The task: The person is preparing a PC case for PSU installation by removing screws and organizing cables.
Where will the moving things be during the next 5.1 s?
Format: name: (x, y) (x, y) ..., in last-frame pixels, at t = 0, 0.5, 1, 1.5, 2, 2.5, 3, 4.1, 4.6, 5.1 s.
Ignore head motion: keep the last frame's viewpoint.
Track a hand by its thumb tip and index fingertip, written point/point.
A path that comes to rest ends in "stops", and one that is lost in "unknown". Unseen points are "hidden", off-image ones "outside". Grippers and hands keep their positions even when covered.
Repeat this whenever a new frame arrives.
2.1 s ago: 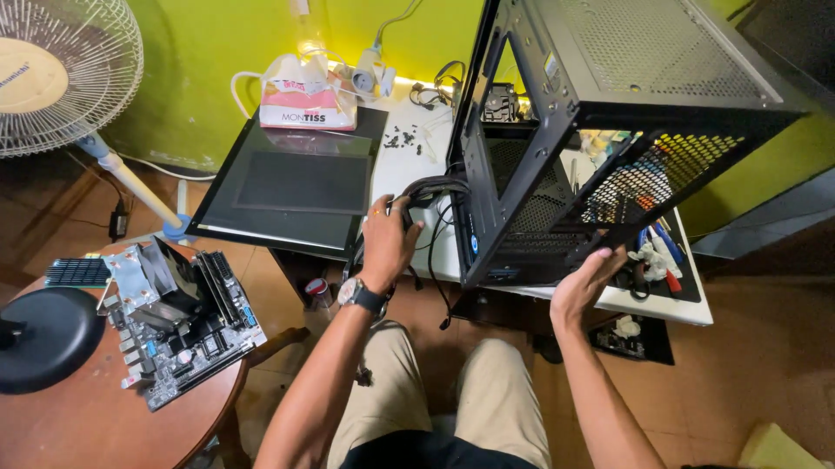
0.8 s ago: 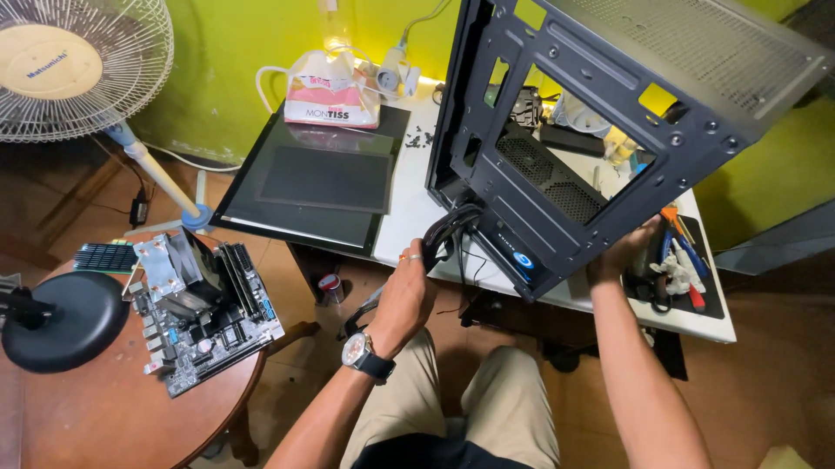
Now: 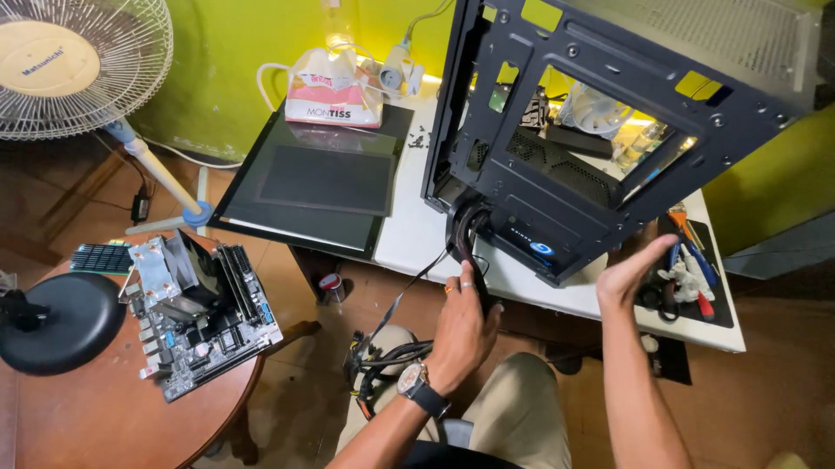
black PC case: (600, 137) (585, 134) (581, 134) (590, 136) (599, 135) stops
bundle of black cables: (465, 258) (458, 265) (438, 264) (436, 265) (494, 286) (493, 289) (484, 285) (465, 282) (441, 288) (445, 290)
left hand: (496, 310)/(464, 265) (480, 299)/(444, 255) (456, 311)/(422, 260) (440, 299)/(421, 257) (533, 334)/(487, 283) (523, 354)/(505, 307) (507, 343)/(507, 317) (396, 291)/(401, 265) (406, 295)/(406, 266) (418, 345)/(420, 319)
right hand: (675, 238)/(665, 212) (586, 248)/(634, 245) (556, 256)/(604, 252) (575, 255)/(612, 248) (588, 247)/(626, 237) (571, 246)/(622, 231) (471, 299)/(498, 266) (454, 284)/(470, 269) (420, 304)/(421, 295) (451, 296)/(442, 289)

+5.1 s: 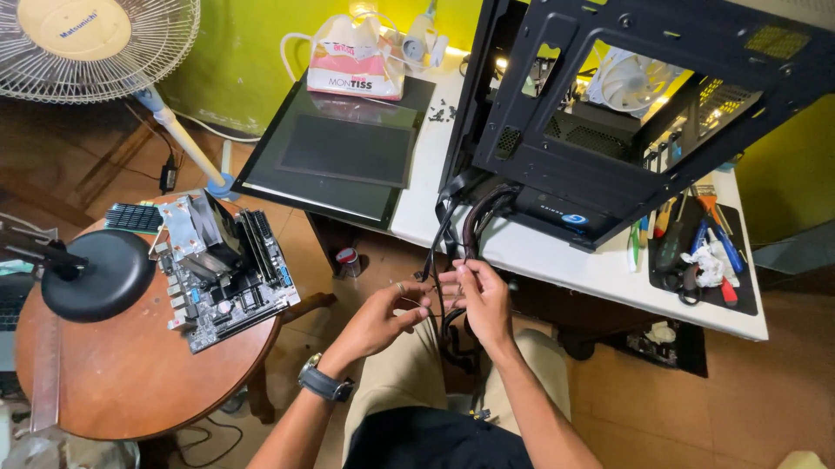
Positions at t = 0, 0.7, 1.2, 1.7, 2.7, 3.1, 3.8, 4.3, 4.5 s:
bundle of black cables: (457, 263) (465, 261) (470, 258) (465, 261) (470, 267) (472, 267) (473, 268) (477, 264) (477, 255)
left hand: (427, 314)/(430, 290) (428, 259)/(429, 256) (458, 223)/(446, 236) (462, 255)/(461, 252) (408, 250)/(418, 230) (434, 264)/(443, 238) (446, 320)/(449, 294) (500, 292)/(466, 267) (502, 268)/(476, 244)
right hand: (462, 270)/(454, 263) (483, 303)/(472, 301) (494, 289)/(478, 287) (452, 286)/(460, 269) (491, 288)/(498, 275) (489, 276)/(484, 270) (504, 294)/(488, 295) (531, 303)/(512, 297) (579, 293)/(555, 295)

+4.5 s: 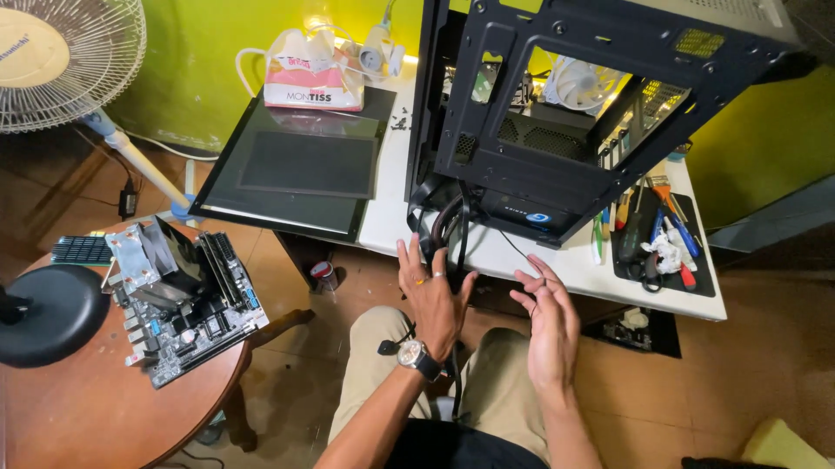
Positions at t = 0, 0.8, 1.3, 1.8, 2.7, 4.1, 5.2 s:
bundle of black cables: (446, 261) (436, 272) (440, 285) (453, 288) (447, 293) (441, 276) (434, 286)
flat black cable with connector: (514, 248) (497, 259) (473, 298) (498, 271) (464, 313) (526, 254) (437, 209)
left hand: (471, 271)/(444, 250) (404, 231)/(406, 238) (432, 315)/(440, 321) (467, 326)/(449, 277) (468, 382)/(465, 370) (452, 236)/(455, 237) (436, 210)/(434, 188)
right hand: (545, 291)/(522, 295) (536, 276)/(525, 272) (476, 324)/(471, 311) (505, 277)/(497, 264) (467, 323)/(458, 317) (549, 270)/(534, 252) (447, 217)/(440, 203)

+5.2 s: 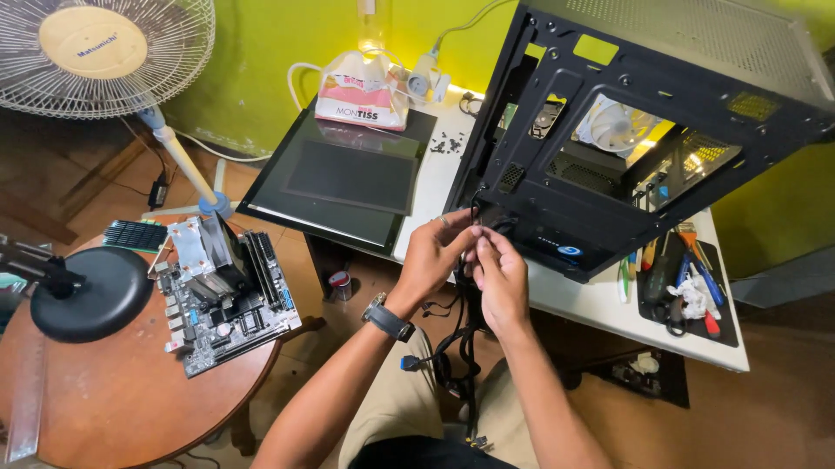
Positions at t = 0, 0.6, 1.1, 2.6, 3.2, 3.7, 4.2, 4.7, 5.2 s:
bundle of black cables: (465, 306) (475, 299) (491, 299) (567, 301) (574, 296) (565, 302) (536, 307) (503, 304) (538, 304)
flat black cable with connector: (475, 232) (482, 225) (484, 222) (494, 215) (487, 208) (483, 225) (473, 239) (506, 248) (539, 251)
left hand: (476, 233)/(475, 212) (477, 213)/(480, 204) (490, 188)/(489, 186) (503, 196)/(493, 196) (488, 212)/(482, 195) (479, 216)/(479, 211) (471, 228)/(466, 230) (513, 244)/(515, 226) (545, 237)/(553, 228)
right hand: (482, 240)/(476, 226) (482, 251)/(484, 234) (488, 246)/(483, 228) (494, 239)/(497, 219) (482, 240)/(486, 219) (473, 250)/(476, 229) (468, 262)/(467, 242) (504, 263)/(502, 251) (545, 264)/(530, 268)

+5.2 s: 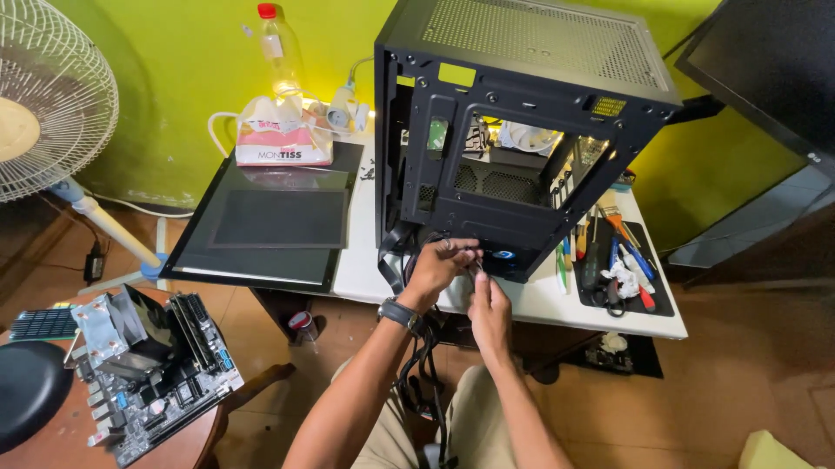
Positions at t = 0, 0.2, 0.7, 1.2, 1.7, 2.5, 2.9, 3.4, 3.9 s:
black PC case: (509, 150) (509, 150) (509, 150) (509, 150) (509, 150) (504, 148) (501, 153) (499, 161) (498, 132)
flat black cable with connector: (474, 266) (473, 265) (471, 264) (479, 254) (484, 254) (503, 294) (503, 293) (503, 297) (507, 260)
left hand: (475, 252)/(482, 241) (475, 258)/(476, 251) (474, 250)/(469, 242) (469, 243)/(476, 243) (474, 243)/(481, 241) (397, 200)/(380, 171) (387, 219)/(376, 196) (374, 228)/(359, 200) (376, 191)/(350, 148)
right hand: (482, 277)/(470, 283) (479, 277)/(479, 265) (478, 275)/(473, 267) (485, 254)/(483, 251) (493, 255)/(494, 253) (535, 241)/(561, 236) (550, 233)/(564, 231) (563, 237)/(574, 250) (566, 160)/(587, 172)

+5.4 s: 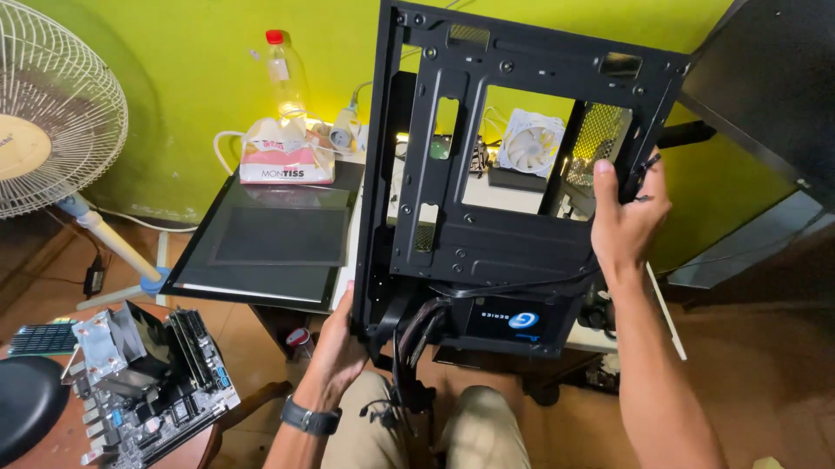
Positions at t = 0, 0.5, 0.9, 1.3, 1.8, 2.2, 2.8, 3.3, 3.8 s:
black PC case: (506, 189) (481, 243) (470, 237) (471, 228) (469, 235) (467, 230) (465, 221) (466, 229) (466, 229)
flat black cable with connector: (541, 284) (522, 290) (511, 256) (508, 245) (506, 238) (509, 253) (521, 275) (525, 286) (520, 290)
left hand: (355, 273)/(384, 283) (382, 336)/(378, 356) (379, 305)/(381, 335) (377, 265)/(341, 229) (399, 207)/(408, 189) (385, 200)/(410, 183) (408, 197)/(414, 184) (482, 236)/(483, 225) (520, 244)/(528, 201)
right hand: (604, 154)/(622, 146) (566, 176)/(574, 191) (537, 169)/(558, 176) (534, 169)/(556, 169) (521, 169)/(537, 179) (541, 176)/(559, 163) (533, 226)/(533, 205) (547, 223)/(551, 203) (525, 234)/(526, 215)

